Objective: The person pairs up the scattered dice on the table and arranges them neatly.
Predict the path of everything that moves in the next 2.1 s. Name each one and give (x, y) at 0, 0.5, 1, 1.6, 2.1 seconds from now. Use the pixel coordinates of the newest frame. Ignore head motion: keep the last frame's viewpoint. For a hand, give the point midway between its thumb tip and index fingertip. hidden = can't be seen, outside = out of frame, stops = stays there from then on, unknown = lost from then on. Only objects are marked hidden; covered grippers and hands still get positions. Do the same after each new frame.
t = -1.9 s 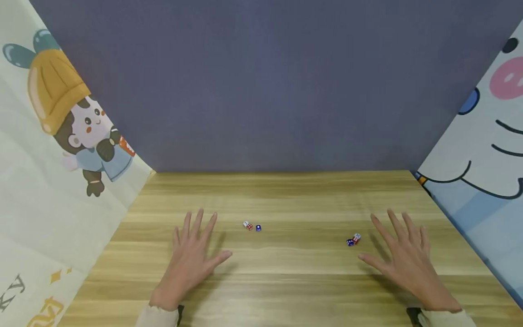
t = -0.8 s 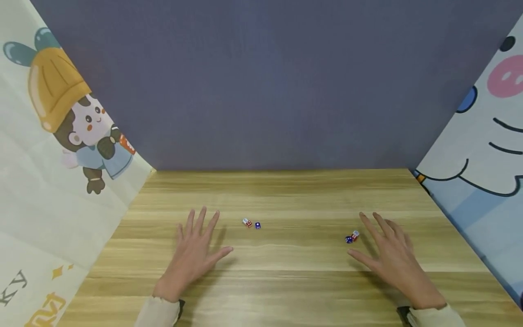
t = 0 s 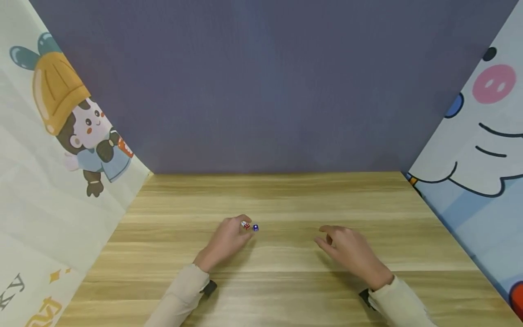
blue die: (255, 228) (256, 229) (255, 229) (261, 229) (274, 234)
left hand: (255, 230) (258, 232) (258, 233) (263, 233) (276, 237)
right hand: (320, 238) (289, 229) (281, 229) (277, 229) (278, 238)

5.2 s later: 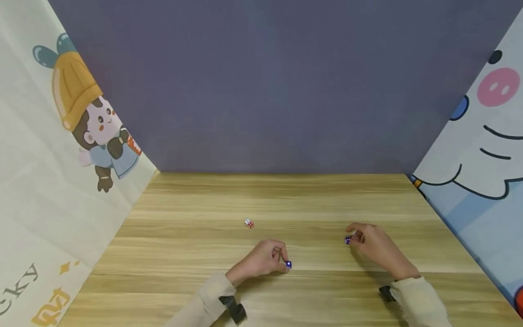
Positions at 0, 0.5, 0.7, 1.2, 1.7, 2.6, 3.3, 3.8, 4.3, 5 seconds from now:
blue die: (288, 264) (289, 264) (289, 264) (289, 263) (289, 264) (290, 265) (294, 273) (298, 276) stops
blue die: (348, 241) (348, 240) (348, 241) (348, 240) (348, 240) (330, 247) (308, 272) (304, 276) (304, 276) (303, 280)
left hand: (291, 271) (292, 271) (292, 270) (292, 270) (292, 270) (292, 271) (297, 280) (300, 282) (299, 281) (298, 285)
right hand: (350, 239) (354, 244) (351, 245) (350, 246) (350, 245) (332, 251) (310, 278) (307, 281) (306, 282) (305, 287)

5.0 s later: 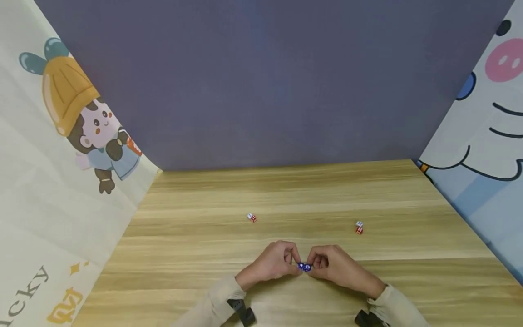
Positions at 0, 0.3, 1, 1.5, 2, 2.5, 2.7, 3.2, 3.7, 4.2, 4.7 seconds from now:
red die: (253, 219) (253, 219) (253, 219) (253, 219) (253, 219) (255, 219) (255, 219) (256, 219) (261, 221) (285, 239) (296, 239)
left hand: (303, 273) (304, 272) (287, 247) (263, 222) (256, 220) (256, 222) (256, 222) (258, 222) (264, 225) (290, 243) (299, 245)

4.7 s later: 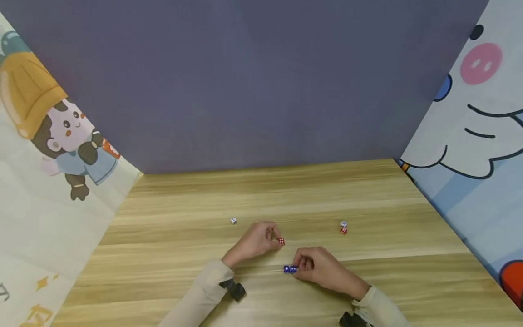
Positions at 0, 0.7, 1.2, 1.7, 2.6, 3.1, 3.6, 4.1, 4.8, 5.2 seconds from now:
right hand: (296, 277) (296, 276) (295, 277) (296, 277) (333, 238) (349, 235) (349, 239) (344, 236) (344, 240) (343, 242)

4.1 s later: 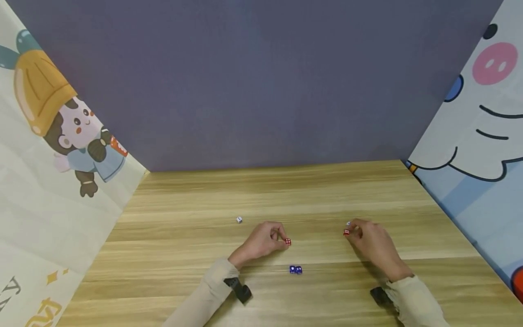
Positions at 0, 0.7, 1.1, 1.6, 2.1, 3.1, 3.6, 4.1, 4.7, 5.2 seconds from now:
red die: (346, 232) (345, 236) (346, 237) (342, 239) (321, 236) (292, 241) stops
left hand: (290, 247) (290, 247) (290, 247) (290, 247) (290, 247) (289, 246) (290, 246) (290, 245) (277, 228) (247, 217)
right hand: (351, 237) (350, 241) (350, 243) (346, 244) (324, 240) (295, 247) stops

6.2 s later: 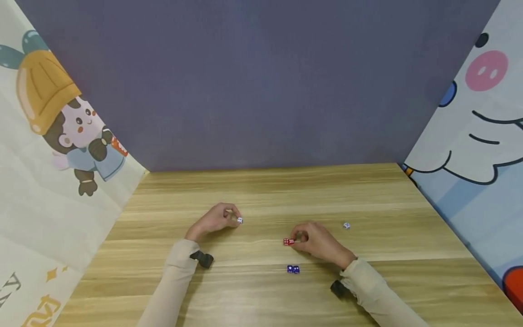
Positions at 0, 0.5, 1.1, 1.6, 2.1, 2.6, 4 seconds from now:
white die: (239, 220) (240, 221) (239, 221) (245, 222) (274, 214) (279, 222) (281, 222)
left hand: (242, 224) (240, 224) (240, 226) (246, 226) (275, 219) (280, 226) (283, 227)

